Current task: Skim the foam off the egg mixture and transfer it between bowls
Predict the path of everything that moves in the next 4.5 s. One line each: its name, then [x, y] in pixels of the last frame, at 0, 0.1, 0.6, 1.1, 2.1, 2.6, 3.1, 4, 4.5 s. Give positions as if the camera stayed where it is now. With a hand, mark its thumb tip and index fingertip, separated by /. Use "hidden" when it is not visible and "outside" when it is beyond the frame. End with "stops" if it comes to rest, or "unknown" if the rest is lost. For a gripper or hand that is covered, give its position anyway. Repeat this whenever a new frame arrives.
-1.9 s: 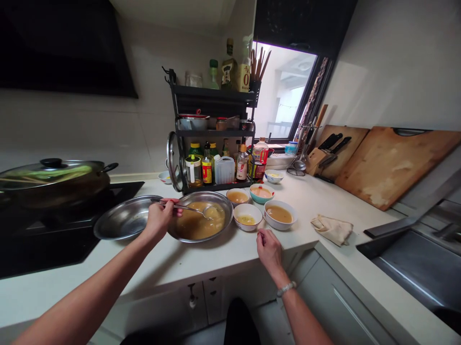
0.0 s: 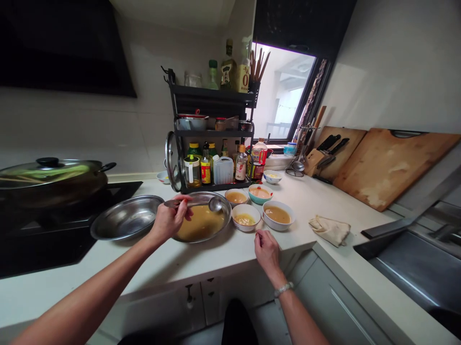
small steel ladle: [206, 204] [199, 216] [194, 219] [195, 208] [221, 200] [177, 220] [192, 219] [190, 220] [186, 222]
left hand: [189, 203]/[193, 202] [185, 212]/[188, 210] [167, 206]/[172, 206] [169, 197]/[174, 197] [204, 202]/[210, 200] [169, 210]/[172, 216] [167, 206]/[171, 206] [166, 204]/[171, 202] [162, 202]/[166, 202]

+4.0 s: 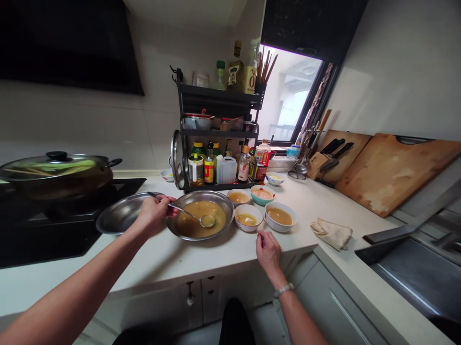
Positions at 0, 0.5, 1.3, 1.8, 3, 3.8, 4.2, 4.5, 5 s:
small steel ladle: [194, 218] [190, 219] [215, 203] [238, 211] [196, 215] [200, 211] [207, 207] [213, 205] [218, 204]
left hand: [171, 201]/[176, 200] [167, 199]/[171, 199] [190, 188]/[194, 188] [224, 196]/[228, 198] [179, 204]/[181, 204] [172, 198]/[175, 197] [182, 194]/[185, 193] [189, 192]/[191, 191] [194, 192]/[197, 191]

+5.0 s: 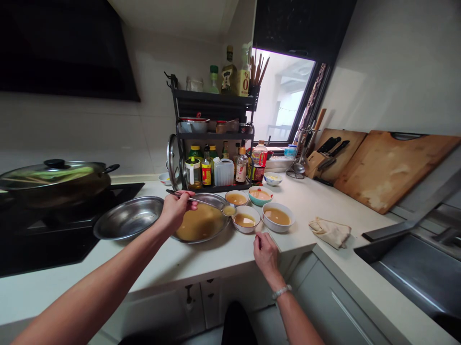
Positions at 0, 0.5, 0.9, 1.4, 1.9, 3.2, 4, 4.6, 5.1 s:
small steel ladle: [215, 206] [222, 208] [228, 213] [215, 196] [189, 217] [230, 209] [187, 225] [187, 219] [211, 205]
left hand: [190, 194]/[193, 193] [198, 193]/[201, 192] [208, 192]/[211, 194] [190, 191]/[195, 191] [175, 209]/[177, 209] [211, 194]/[214, 195] [169, 221]/[171, 219] [157, 207]/[161, 206] [184, 193]/[188, 191]

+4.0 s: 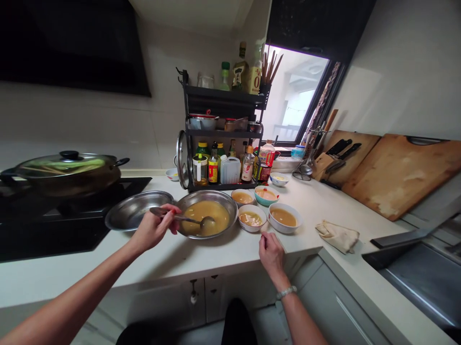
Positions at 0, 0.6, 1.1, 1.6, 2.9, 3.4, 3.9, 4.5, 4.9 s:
small steel ladle: [195, 221] [195, 215] [219, 203] [236, 203] [202, 214] [234, 204] [229, 198] [195, 222] [199, 214]
left hand: [178, 216]/[180, 214] [167, 201]/[171, 201] [193, 189]/[197, 187] [223, 207]/[226, 205] [175, 199]/[178, 199] [210, 189]/[213, 189] [209, 199]/[213, 197] [175, 206]/[179, 209] [169, 201]/[174, 201]

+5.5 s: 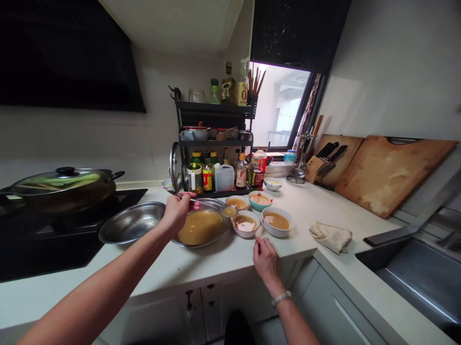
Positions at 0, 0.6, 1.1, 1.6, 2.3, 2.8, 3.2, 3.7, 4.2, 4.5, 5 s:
small steel ladle: [218, 208] [220, 203] [178, 224] [189, 224] [208, 213] [231, 216] [220, 206] [191, 220] [191, 225] [193, 220] [193, 221]
left hand: [192, 195]/[195, 194] [202, 206]/[205, 203] [162, 220]/[163, 219] [165, 213]/[168, 213] [181, 202]/[183, 201] [212, 202]/[215, 205] [201, 204]/[204, 204] [173, 213]/[176, 214] [165, 215]/[170, 215] [166, 212]/[169, 211] [169, 210]/[172, 212]

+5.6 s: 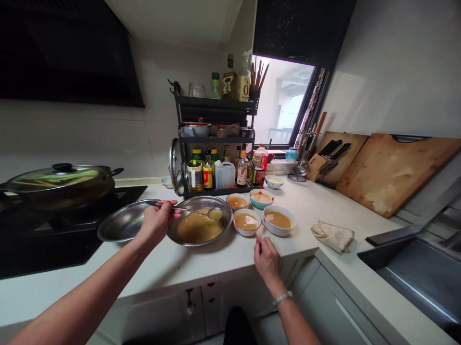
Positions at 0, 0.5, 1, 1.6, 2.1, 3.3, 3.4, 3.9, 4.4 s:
small steel ladle: [202, 214] [214, 210] [217, 210] [218, 210] [228, 213] [197, 216] [198, 214] [227, 211] [204, 208]
left hand: [173, 203]/[176, 202] [187, 199]/[189, 199] [191, 199]/[193, 198] [192, 199]/[194, 198] [205, 199]/[208, 200] [168, 207]/[170, 206] [169, 205]/[172, 204] [202, 197]/[205, 198] [185, 204]/[188, 203]

